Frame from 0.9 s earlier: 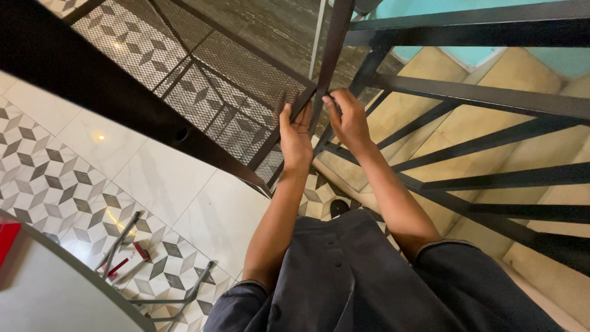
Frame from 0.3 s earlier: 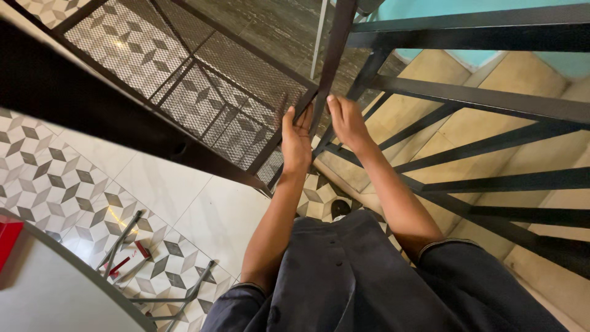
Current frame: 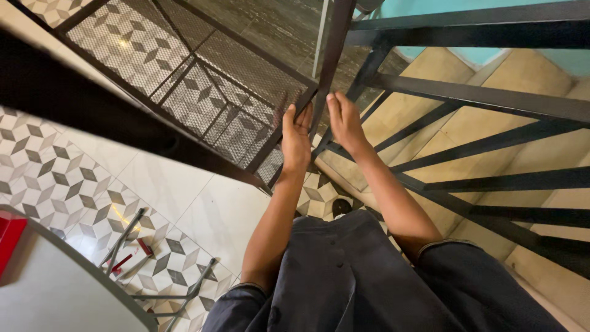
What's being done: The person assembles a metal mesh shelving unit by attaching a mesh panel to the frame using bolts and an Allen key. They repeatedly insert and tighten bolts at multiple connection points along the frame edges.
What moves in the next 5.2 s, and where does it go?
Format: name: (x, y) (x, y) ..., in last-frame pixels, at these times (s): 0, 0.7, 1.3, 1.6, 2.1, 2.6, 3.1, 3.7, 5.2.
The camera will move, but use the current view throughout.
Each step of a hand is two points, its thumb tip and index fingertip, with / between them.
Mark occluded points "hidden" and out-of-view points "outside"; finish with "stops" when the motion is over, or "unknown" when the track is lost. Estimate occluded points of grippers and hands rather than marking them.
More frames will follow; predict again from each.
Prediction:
black metal mesh shelf panel: (192, 74) (195, 74) (195, 73) (192, 71) (195, 73) (195, 73) (195, 72) (195, 72) (232, 86)
left hand: (291, 109)/(301, 101) (292, 109)/(303, 101) (291, 107)/(302, 100) (291, 108)/(302, 100) (292, 109)/(303, 101) (292, 110)/(303, 102) (292, 109)/(305, 102) (292, 109)/(303, 101) (299, 127)/(298, 116)
right hand: (331, 94)/(329, 106) (333, 95)/(332, 107) (332, 94)/(330, 106) (333, 93)/(328, 106) (330, 97)/(333, 106) (334, 89)/(331, 104) (331, 93)/(326, 106) (333, 91)/(331, 103) (334, 120)/(329, 135)

